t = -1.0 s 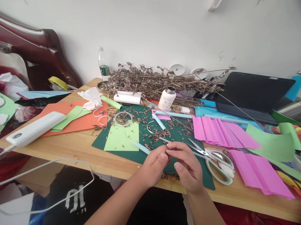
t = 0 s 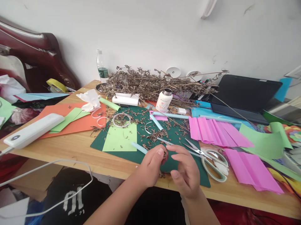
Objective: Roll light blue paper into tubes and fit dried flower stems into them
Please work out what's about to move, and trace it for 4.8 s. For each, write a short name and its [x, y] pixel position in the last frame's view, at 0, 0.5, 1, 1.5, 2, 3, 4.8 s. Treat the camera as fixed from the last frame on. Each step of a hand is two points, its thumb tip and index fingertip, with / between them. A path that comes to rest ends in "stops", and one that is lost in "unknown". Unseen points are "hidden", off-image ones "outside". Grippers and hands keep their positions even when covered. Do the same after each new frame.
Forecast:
translucent glue stick: [183, 149] [183, 149] [183, 149] [183, 149] [175, 139] hidden [221, 117]
left hand: [162, 149]/[166, 163] [153, 152]/[173, 152] [154, 153]/[174, 153] [164, 150]/[165, 164] [164, 149]/[167, 161] [165, 160]/[166, 161] [159, 164]/[167, 165]
right hand: [174, 170]/[172, 157] [165, 166]/[160, 157] [165, 168]/[161, 152] [185, 148]/[184, 137] [178, 140]/[178, 141] [230, 132]/[212, 143] [196, 131]/[192, 139]

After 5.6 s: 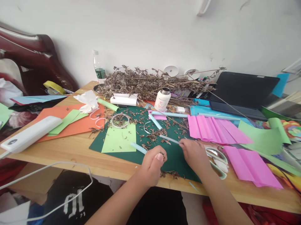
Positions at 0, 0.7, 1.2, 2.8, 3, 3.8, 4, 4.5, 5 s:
light blue paper tube stuffed with dried flowers: [162, 156] [161, 155] [162, 156] [162, 158] [161, 158] [159, 167] [162, 172] [164, 179] [158, 186]
translucent glue stick: [176, 142] [209, 135] [207, 137] hidden [244, 144] [184, 155] stops
left hand: [161, 153]/[165, 163] [160, 155]/[166, 163] [163, 154]/[165, 165] [156, 157]/[165, 164] [159, 159]/[165, 165] [148, 150]/[158, 166] [148, 155]/[167, 163] [131, 149]/[132, 158] [153, 179]/[164, 170]
right hand: [182, 144]/[180, 146] [212, 138]/[199, 145] [198, 141]/[185, 148] unknown

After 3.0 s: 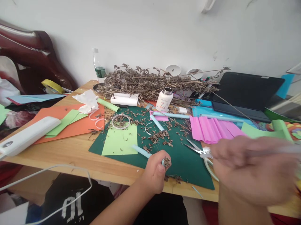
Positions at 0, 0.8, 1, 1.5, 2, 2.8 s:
light blue paper tube stuffed with dried flowers: [165, 163] [163, 173] [166, 179] [168, 185] [162, 193] [160, 197]
translucent glue stick: [259, 152] [187, 158] stops
left hand: [163, 165]/[168, 169] [152, 156]/[162, 172] [153, 162]/[173, 170] [134, 154]/[134, 163] [158, 187]/[169, 178] [158, 196]/[167, 179]
right hand: [289, 158]/[248, 156] [164, 188]/[164, 162] [164, 188]/[162, 168] [164, 200]/[160, 183] [157, 202]/[154, 183] [158, 214]/[150, 199]

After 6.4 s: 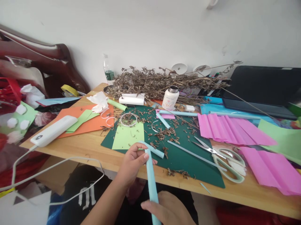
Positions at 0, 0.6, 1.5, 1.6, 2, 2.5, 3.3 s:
light blue paper tube stuffed with dried flowers: [152, 184] [150, 182] [153, 181] [153, 181] [152, 171] [152, 169] [142, 157]
left hand: [149, 154]/[146, 150] [146, 152]/[143, 149] [147, 152]/[144, 151] [147, 152]/[144, 150] [143, 146]/[138, 145] [143, 146]/[139, 145] [130, 139]/[129, 136]
right hand: outside/[145, 206] [157, 217]/[143, 203] [161, 216]/[151, 204] [163, 216]/[152, 203] [168, 203]/[157, 185] [168, 203]/[159, 182] [178, 205]/[169, 188]

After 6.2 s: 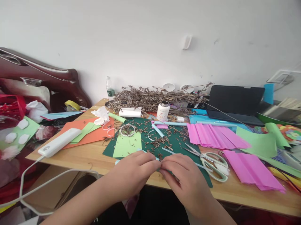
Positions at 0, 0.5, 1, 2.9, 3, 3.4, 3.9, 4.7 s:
light blue paper tube stuffed with dried flowers: [137, 161] hidden hidden [123, 158] [124, 164] [119, 165] [121, 164] [133, 169]
short light blue paper tube: [158, 130] [158, 130] [158, 130] hidden [179, 136] [141, 132] [148, 126] [150, 126]
left hand: [151, 169]/[159, 168] [145, 165]/[151, 165] [138, 169]/[146, 169] [126, 158]/[128, 151] [122, 162]/[127, 153] [117, 164]/[121, 157] [120, 165]/[121, 159] [111, 148]/[131, 148]
right hand: [163, 167]/[159, 169] [173, 171]/[168, 174] [213, 138]/[212, 142] unknown

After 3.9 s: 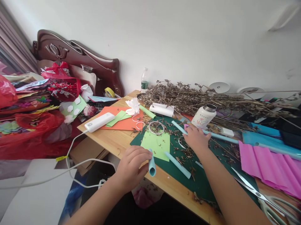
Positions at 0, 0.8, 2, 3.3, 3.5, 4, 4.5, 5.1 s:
light blue paper tube stuffed with dried flowers: [152, 164] [164, 175] [174, 211] [159, 181] [167, 183] [177, 188] [172, 148] [192, 128]
left hand: [149, 164]/[153, 159] [144, 144]/[168, 151] [171, 188]/[176, 208] [137, 159]/[160, 173] [167, 183]/[173, 179] [177, 184]/[184, 182] [175, 142]/[170, 136] [194, 132]/[193, 127]
right hand: [185, 132]/[184, 130] [169, 185]/[166, 181] [215, 212]/[180, 180] [165, 191]/[166, 195] [170, 195]/[167, 193] [178, 201]/[169, 195] [219, 209]/[216, 200] [225, 198]/[220, 194]

